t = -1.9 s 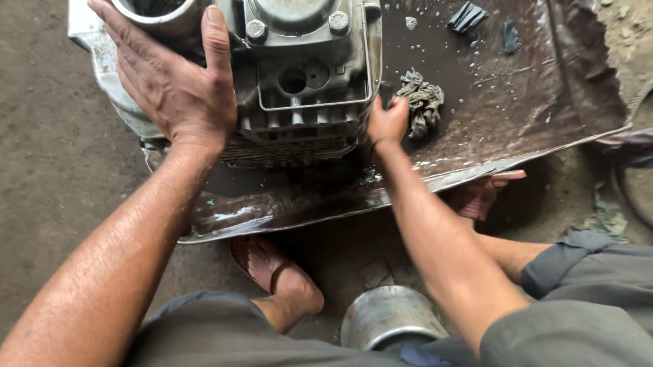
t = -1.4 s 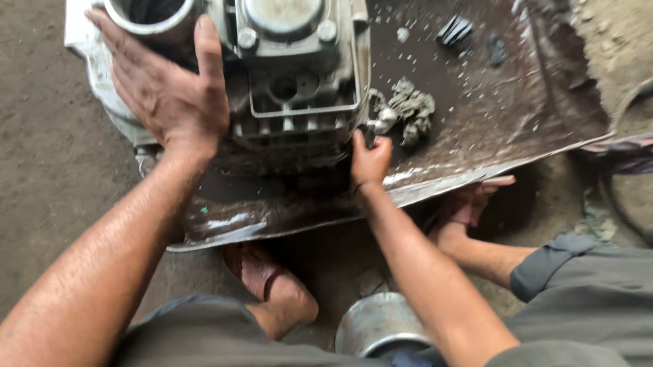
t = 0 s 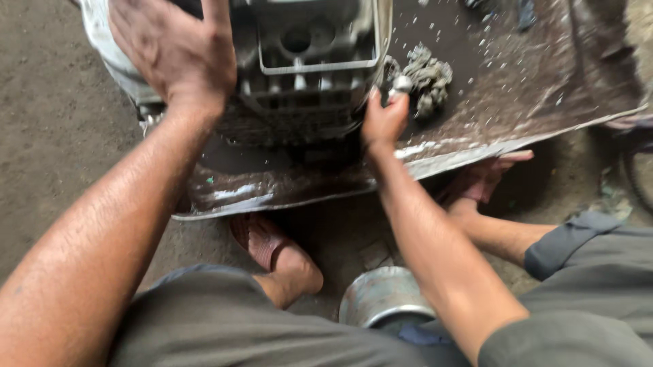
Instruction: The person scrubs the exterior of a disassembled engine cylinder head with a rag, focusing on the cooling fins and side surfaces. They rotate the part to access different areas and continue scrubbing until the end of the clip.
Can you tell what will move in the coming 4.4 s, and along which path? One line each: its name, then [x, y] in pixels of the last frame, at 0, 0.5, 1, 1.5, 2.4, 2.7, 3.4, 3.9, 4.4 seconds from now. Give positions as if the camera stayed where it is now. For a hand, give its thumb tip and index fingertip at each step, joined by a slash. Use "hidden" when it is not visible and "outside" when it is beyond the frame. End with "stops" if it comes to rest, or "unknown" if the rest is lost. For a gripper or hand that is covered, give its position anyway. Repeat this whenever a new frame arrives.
small black scrubbing pad: [385, 96] [386, 95] [375, 108] [395, 72] [385, 93] [383, 100] [384, 24] outside [389, 48]
right hand: [372, 94]/[388, 103] [372, 101]/[385, 105] [366, 100]/[383, 110] [383, 69]/[397, 83] [373, 87]/[386, 90] [373, 93]/[389, 99] [366, 14]/[379, 22] outside [367, 23]/[377, 26]

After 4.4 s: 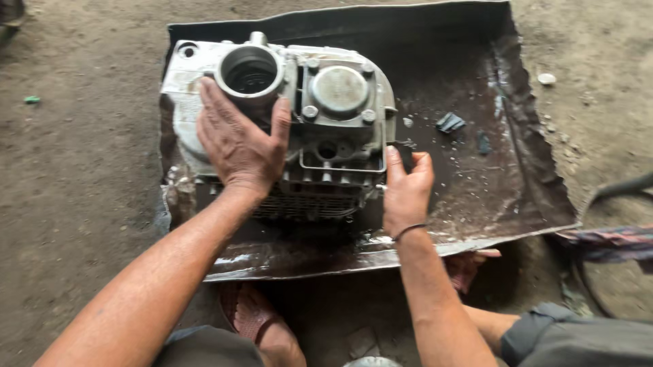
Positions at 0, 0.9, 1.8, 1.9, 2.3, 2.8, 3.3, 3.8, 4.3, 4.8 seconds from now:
small black scrubbing pad: [404, 156] [398, 116] [403, 158] [405, 124] [400, 116] [395, 127] [402, 162] [401, 121] [400, 128] [407, 161]
left hand: [282, 100]/[201, 76] [280, 109]/[202, 91] [279, 99]/[200, 77] [277, 103]/[200, 83] [277, 108]/[201, 88] stops
right hand: [390, 140]/[396, 141] [383, 113]/[392, 117] [391, 141]/[398, 142] [388, 121]/[395, 126] [386, 118]/[391, 121] [384, 122]/[393, 123] [386, 149]/[392, 152] [388, 121]/[394, 127] [388, 124]/[396, 129] [390, 146]/[401, 153]

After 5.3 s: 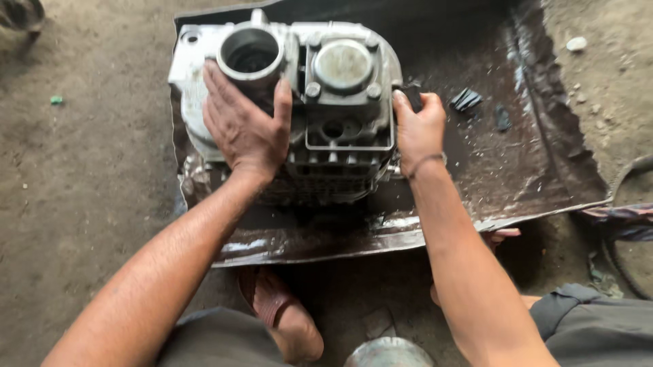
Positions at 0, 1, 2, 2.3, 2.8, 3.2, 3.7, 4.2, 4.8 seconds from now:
small black scrubbing pad: [411, 97] [412, 129] [407, 108] [412, 87] [409, 124] [417, 155] [408, 112] [404, 134] [405, 130]
right hand: [396, 92]/[404, 97] [393, 121]/[401, 127] [395, 109]/[399, 107] [395, 85]/[397, 88] [396, 114]/[399, 116] [406, 135]/[405, 135] [398, 106]/[400, 113] [391, 127]/[395, 117] [395, 117]/[396, 109]

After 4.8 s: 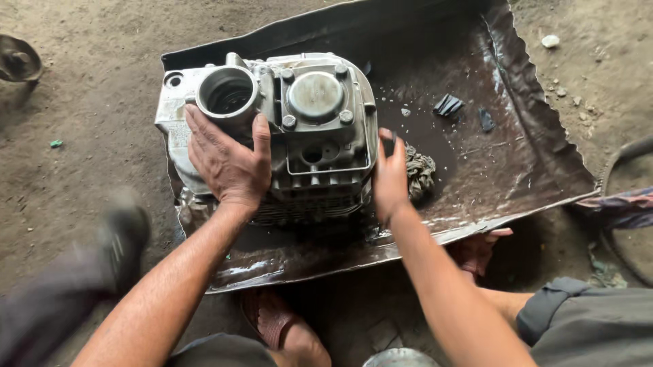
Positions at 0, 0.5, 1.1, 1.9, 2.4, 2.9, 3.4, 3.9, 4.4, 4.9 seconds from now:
small black scrubbing pad: [388, 145] [386, 144] [388, 150] [385, 156] [388, 119] [386, 144] [390, 136] [388, 118] [385, 143] [382, 141]
right hand: [377, 134]/[378, 126] [371, 146]/[377, 133] [377, 140]/[373, 131] [373, 147]/[375, 135] [380, 120]/[389, 108] [378, 133]/[386, 117] [377, 137]/[380, 120] [379, 112]/[383, 103] [378, 130]/[384, 113] [374, 141]/[374, 123]

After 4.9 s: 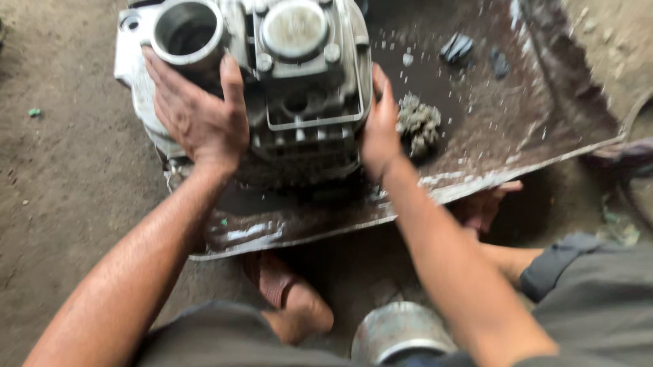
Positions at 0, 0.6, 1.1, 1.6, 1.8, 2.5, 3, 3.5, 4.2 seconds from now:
small black scrubbing pad: [374, 94] [378, 102] [381, 78] [375, 82] [374, 68] [375, 71] [371, 69] [371, 116] [372, 107]
left hand: [231, 69]/[144, 55] [230, 64]/[138, 48] [229, 70]/[144, 57] [223, 63]/[133, 49] stops
right hand: [365, 95]/[365, 73] [369, 86]/[387, 66] [366, 83]/[390, 65] [362, 76]/[386, 56] [363, 83]/[384, 59] [364, 88]/[384, 56] [359, 71]/[379, 54] [356, 96]/[373, 68] [360, 94]/[392, 69]

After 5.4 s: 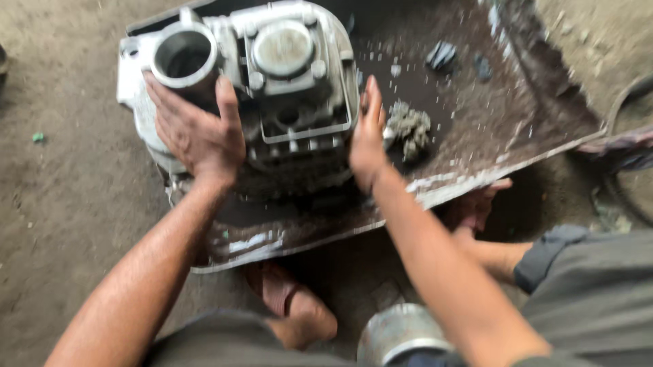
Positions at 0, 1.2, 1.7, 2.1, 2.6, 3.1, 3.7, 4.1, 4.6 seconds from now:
small black scrubbing pad: [364, 104] [373, 99] [367, 117] [367, 129] [369, 106] [362, 117] [367, 98] [371, 98] [373, 117]
left hand: [226, 89]/[144, 82] [232, 86]/[155, 78] [231, 87]/[152, 73] [233, 85]/[152, 70] [236, 92]/[156, 79] [236, 84]/[152, 70] [232, 85]/[152, 75] [234, 80]/[151, 68] [236, 87]/[158, 75]
right hand: [357, 123]/[373, 85] [358, 98]/[365, 100] [354, 106]/[363, 114] [356, 114]/[363, 123] [358, 105]/[360, 106] [352, 120]/[357, 100] [358, 93]/[360, 81] [361, 90]/[361, 77] [364, 110]/[363, 88]

